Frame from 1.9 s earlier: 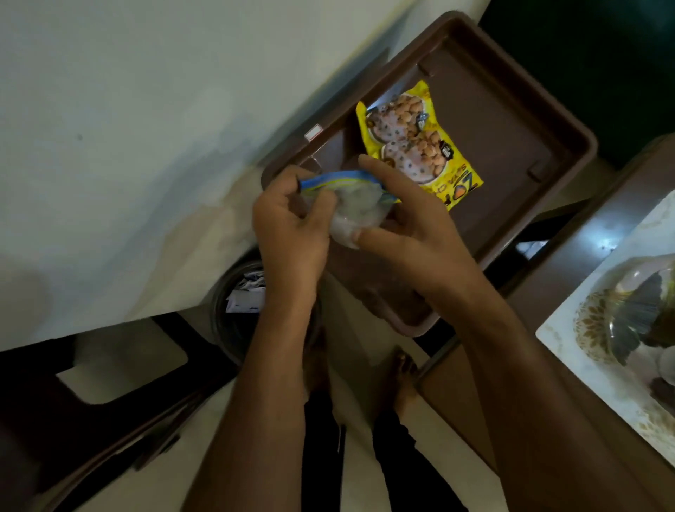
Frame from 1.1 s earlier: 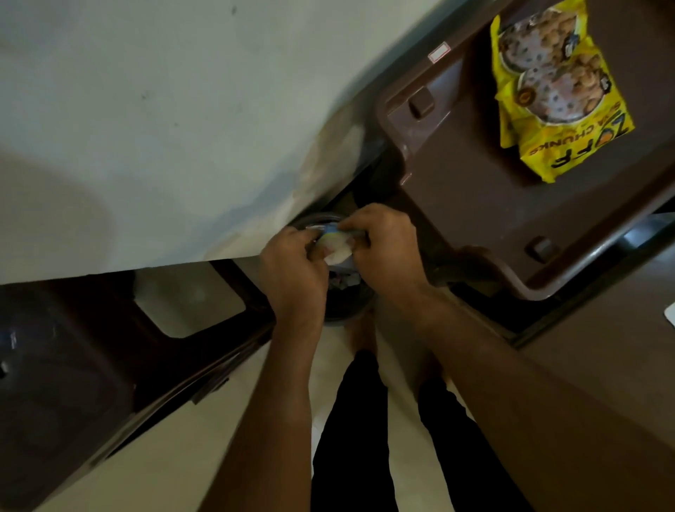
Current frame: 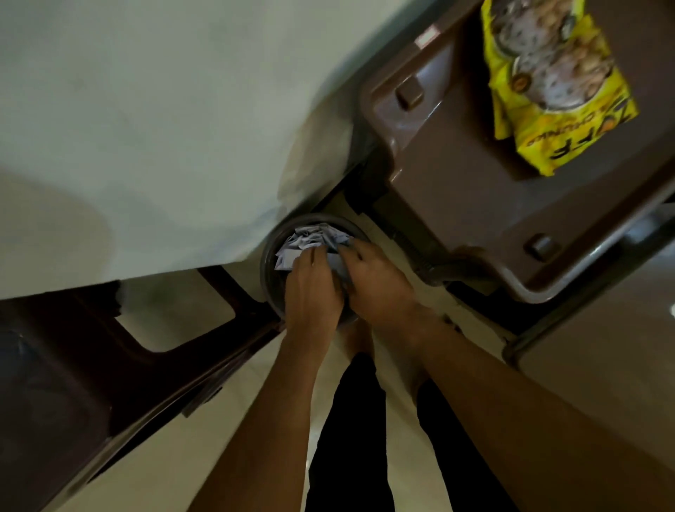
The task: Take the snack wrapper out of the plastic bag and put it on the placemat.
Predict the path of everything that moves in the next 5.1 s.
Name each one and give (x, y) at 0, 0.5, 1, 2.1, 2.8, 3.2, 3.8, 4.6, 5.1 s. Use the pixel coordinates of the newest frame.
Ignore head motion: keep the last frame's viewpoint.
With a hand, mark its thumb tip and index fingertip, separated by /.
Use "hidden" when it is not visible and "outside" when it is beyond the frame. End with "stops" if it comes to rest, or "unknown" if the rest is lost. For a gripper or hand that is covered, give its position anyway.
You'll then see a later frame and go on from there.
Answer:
crumpled clear plastic bag with blue zip strip: (339, 266) hidden hidden hidden (363, 272) stops
yellow Zoff soya chunks packet: (564, 95) (564, 95) (564, 95) (566, 121) (595, 127) (560, 168) (560, 182) stops
yellow Zoff soya chunks packet: (536, 29) (536, 29) (536, 29) (536, 29) (536, 29) (536, 29) (536, 29) (596, 57) (558, 77)
left hand: (333, 264)/(323, 242) (418, 139)/(403, 100) (553, 25)/(545, 4) (508, 90)/(502, 91) (509, 107)/(507, 110) (486, 155)/(481, 161) (498, 71)/(468, 64) (476, 40)/(476, 69) (477, 48)/(485, 47)
right hand: (347, 279)/(341, 243) (478, 143)/(493, 89) (649, 96)/outside (628, 95)/(616, 98) outside (642, 116)/(639, 123) (616, 84)/(634, 81) (670, 34)/(671, 16) (656, 46)/(657, 46)

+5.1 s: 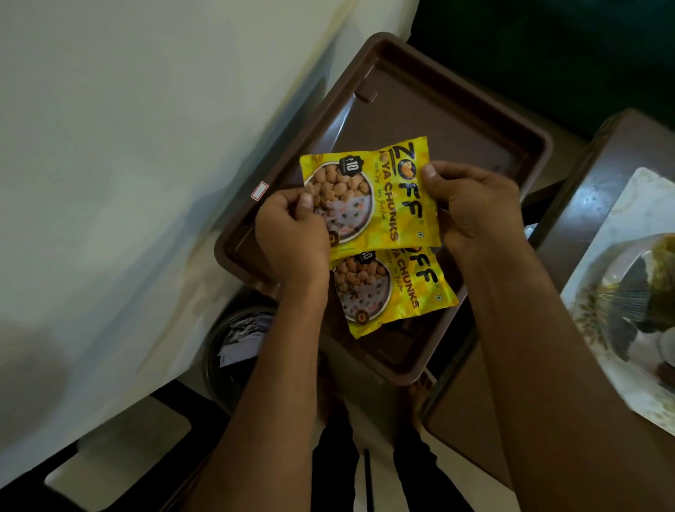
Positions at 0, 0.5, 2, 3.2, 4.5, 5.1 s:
yellow Zoff soya chunks packet: (392, 284) (392, 284) (387, 275) (422, 243) outside outside
yellow Zoff soya chunks packet: (370, 198) (373, 198) (322, 207) (329, 210) outside outside
left hand: (300, 193)/(309, 188) (309, 202)/(327, 199) (306, 195)/(305, 188) (327, 220)/(311, 197) outside/(667, 269) outside/(674, 273)
right hand: (420, 174)/(423, 172) (431, 152)/(432, 151) (390, 286)/(431, 271) (404, 253)/(433, 221) outside outside

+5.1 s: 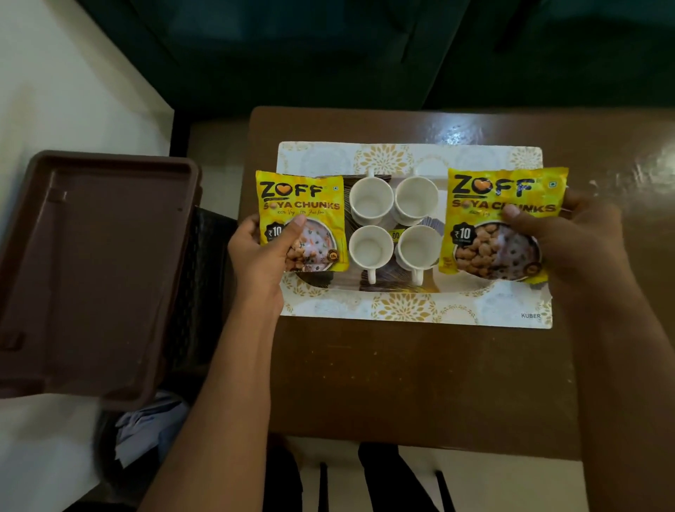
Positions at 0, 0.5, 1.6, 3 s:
yellow Zoff soya chunks packet: (503, 224) (490, 227) (471, 230) (460, 232)
left hand: (305, 220)/(287, 214) (303, 218)/(298, 217) (303, 223)/(302, 218) (294, 223)/(291, 219)
right hand: (503, 207)/(513, 198) (491, 217)/(498, 199) (478, 216)/(512, 202) (469, 219)/(504, 206)

